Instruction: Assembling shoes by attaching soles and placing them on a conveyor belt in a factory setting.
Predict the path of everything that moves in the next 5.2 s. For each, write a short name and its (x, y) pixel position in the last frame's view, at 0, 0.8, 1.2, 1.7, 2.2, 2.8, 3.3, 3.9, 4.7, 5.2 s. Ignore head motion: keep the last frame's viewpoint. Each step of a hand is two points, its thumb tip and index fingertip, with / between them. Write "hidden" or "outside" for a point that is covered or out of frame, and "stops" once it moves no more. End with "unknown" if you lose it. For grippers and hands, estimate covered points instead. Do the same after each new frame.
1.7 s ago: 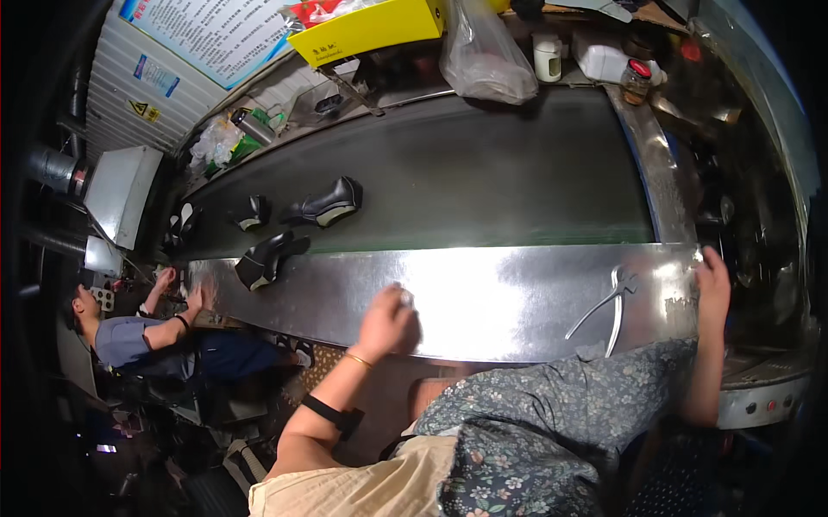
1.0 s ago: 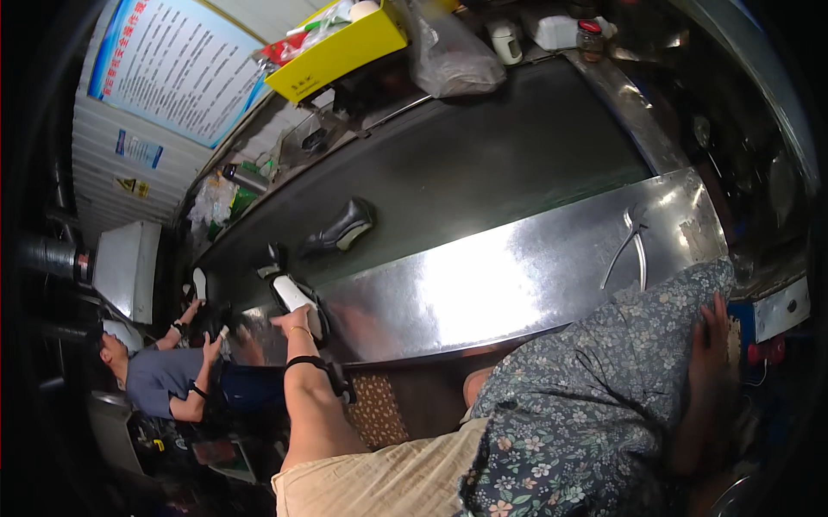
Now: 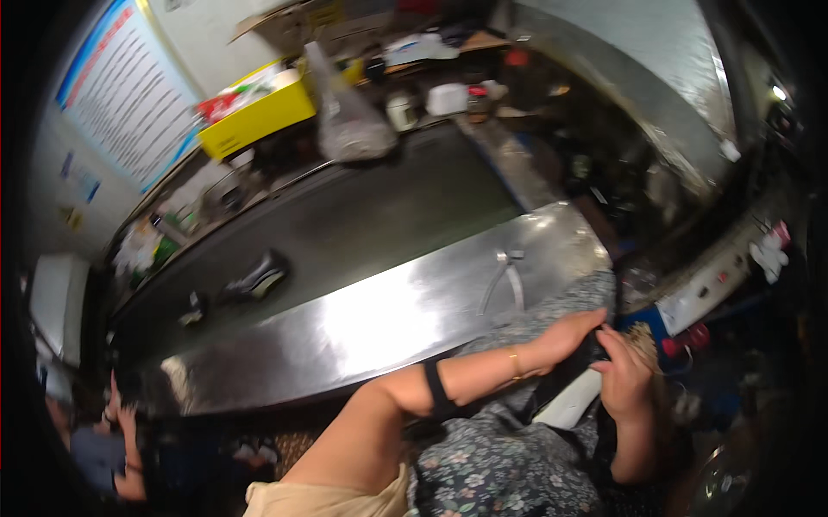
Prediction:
black shoe on a green last with white insole: (572, 392) (581, 368) (583, 365) (578, 370) (567, 348) (566, 365) (570, 357) (575, 367) (622, 222) (574, 175)
left hand: (599, 311)/(607, 327) (578, 337)/(577, 311) (573, 337)/(576, 313) (580, 331)/(580, 304) (547, 323)/(538, 312) (585, 298)/(596, 307) (585, 329)/(595, 310) (590, 361)/(594, 307) (414, 315)/(413, 310) (424, 316)/(415, 296)
right hand: (589, 367)/(600, 335) (585, 366)/(573, 358) (576, 360)/(572, 355) (553, 388)/(571, 366) (556, 365)/(590, 338) (631, 345)/(602, 322) (601, 320)/(587, 309) (594, 348)/(600, 317) (620, 245)/(632, 234) (593, 210)/(615, 197)

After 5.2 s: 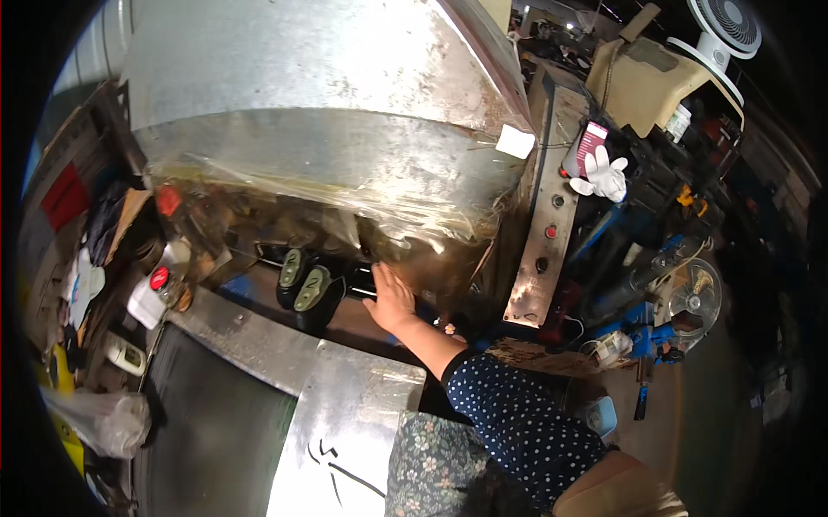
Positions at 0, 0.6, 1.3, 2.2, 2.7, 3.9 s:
black shoe on a green last with white insole: outside outside outside outside (278, 508) outside
black shoe on a green last: hidden hidden (267, 279) (244, 284) stops
right hand: (365, 301)/(377, 265) (402, 254)/(406, 247) (265, 290)/(283, 262) (543, 343)/(537, 340) (431, 509)/(401, 467) outside

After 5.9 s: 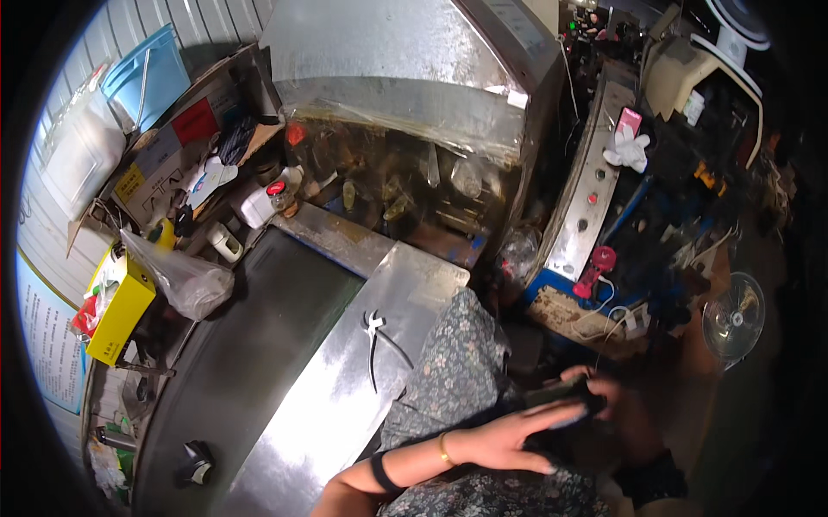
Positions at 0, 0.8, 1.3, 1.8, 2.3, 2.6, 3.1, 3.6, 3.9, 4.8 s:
black shoe on a green last with white insole: (569, 416) (442, 219) stops
black shoe on a green last with white insole: (194, 463) (194, 463) (205, 451) (200, 417) (225, 391) (370, 369) (486, 417) (488, 404) (493, 404) (448, 389)
left hand: (548, 465)/(570, 399) (311, 416)/(298, 408) (194, 449)/(202, 458) (193, 440)/(179, 439) (233, 426)/(238, 425) (347, 414)/(381, 406) (474, 327)/(488, 332) (490, 364)/(478, 331) (476, 370)/(461, 344) (436, 371)/(423, 359)
right hand: (587, 394)/(566, 378) (452, 229)/(464, 207) (605, 310)/(598, 306) (574, 385)/(577, 379) (556, 358)/(555, 353) (458, 366)/(460, 317) (475, 386)/(482, 352) (496, 393)/(494, 382) (504, 365)/(485, 375) (453, 394)/(472, 362)

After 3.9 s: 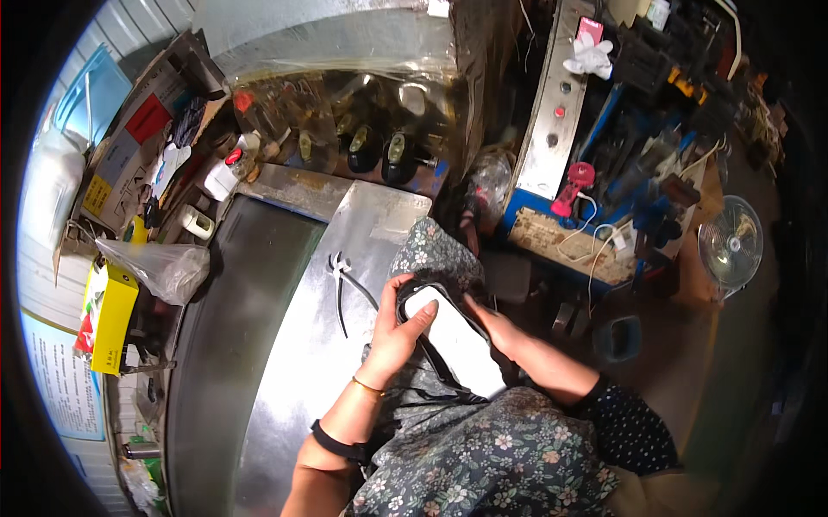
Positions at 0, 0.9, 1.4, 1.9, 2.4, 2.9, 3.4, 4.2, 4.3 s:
black shoe on a green last with white insole: (452, 340) (403, 327) (417, 343) (427, 348) (431, 345) (534, 354) (499, 231) hidden hidden
left hand: (429, 305)/(412, 279) (390, 311)/(378, 302) (363, 289)/(396, 278) (415, 298)/(418, 279) (438, 318)/(422, 268) (523, 411)/(537, 348) (356, 316)/(336, 302) (361, 305)/(338, 291) (362, 300)/(340, 284)
right hand: (465, 296)/(451, 310) (412, 334)/(430, 298) (438, 342)/(440, 304) (419, 288)/(403, 288) (435, 289)/(415, 269) (551, 313)/(509, 299) (571, 226)/(547, 217) (422, 176)/(420, 164) (457, 205)/(448, 197)

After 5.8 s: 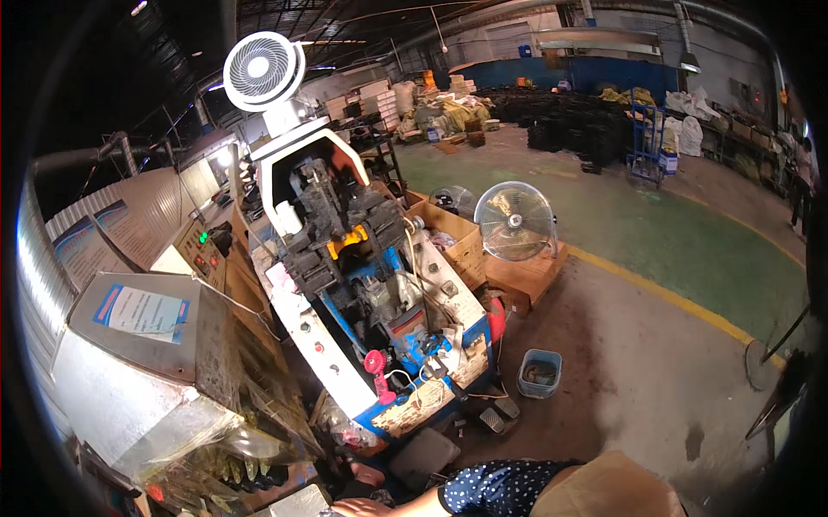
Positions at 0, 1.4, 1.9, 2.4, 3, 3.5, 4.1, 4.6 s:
right hand: outside/(331, 510) outside/(339, 500) (488, 227)/(496, 184) (405, 301)/(393, 299) outside outside outside outside

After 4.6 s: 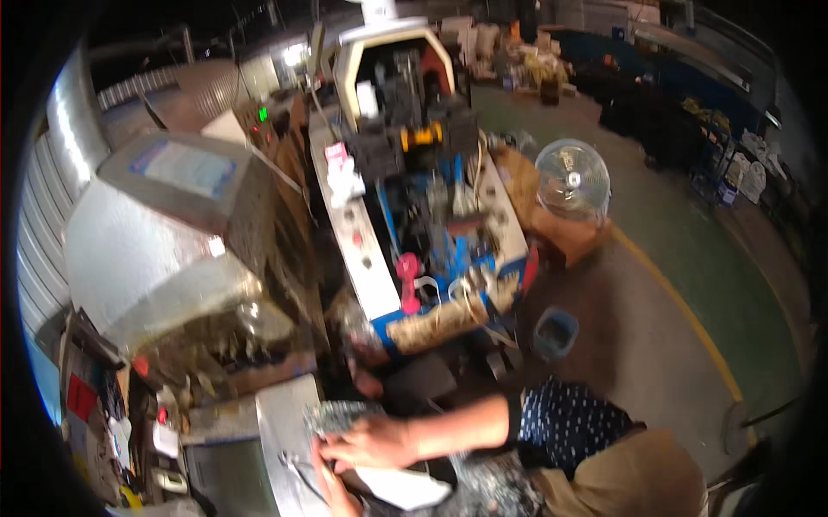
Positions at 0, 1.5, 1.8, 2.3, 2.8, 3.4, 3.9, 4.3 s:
black shoe on a green last with white insole: (395, 483) (344, 457) (330, 457) (349, 452) (393, 458) (390, 468) (355, 473) (331, 466)
left hand: (315, 467)/(302, 435) (332, 454)/(307, 440) (320, 443)/(295, 430) (338, 447)/(317, 433) (349, 442)/(321, 428) (343, 453)/(317, 436) (329, 464)/(318, 458) (322, 464)/(313, 461)
right hand: (333, 456)/(325, 446) (329, 446)/(318, 438) (324, 455)/(311, 445) (328, 449)/(311, 435) (384, 417)/(381, 434) (386, 461)/(377, 443) (364, 465)/(354, 448) (364, 487)/(355, 454)

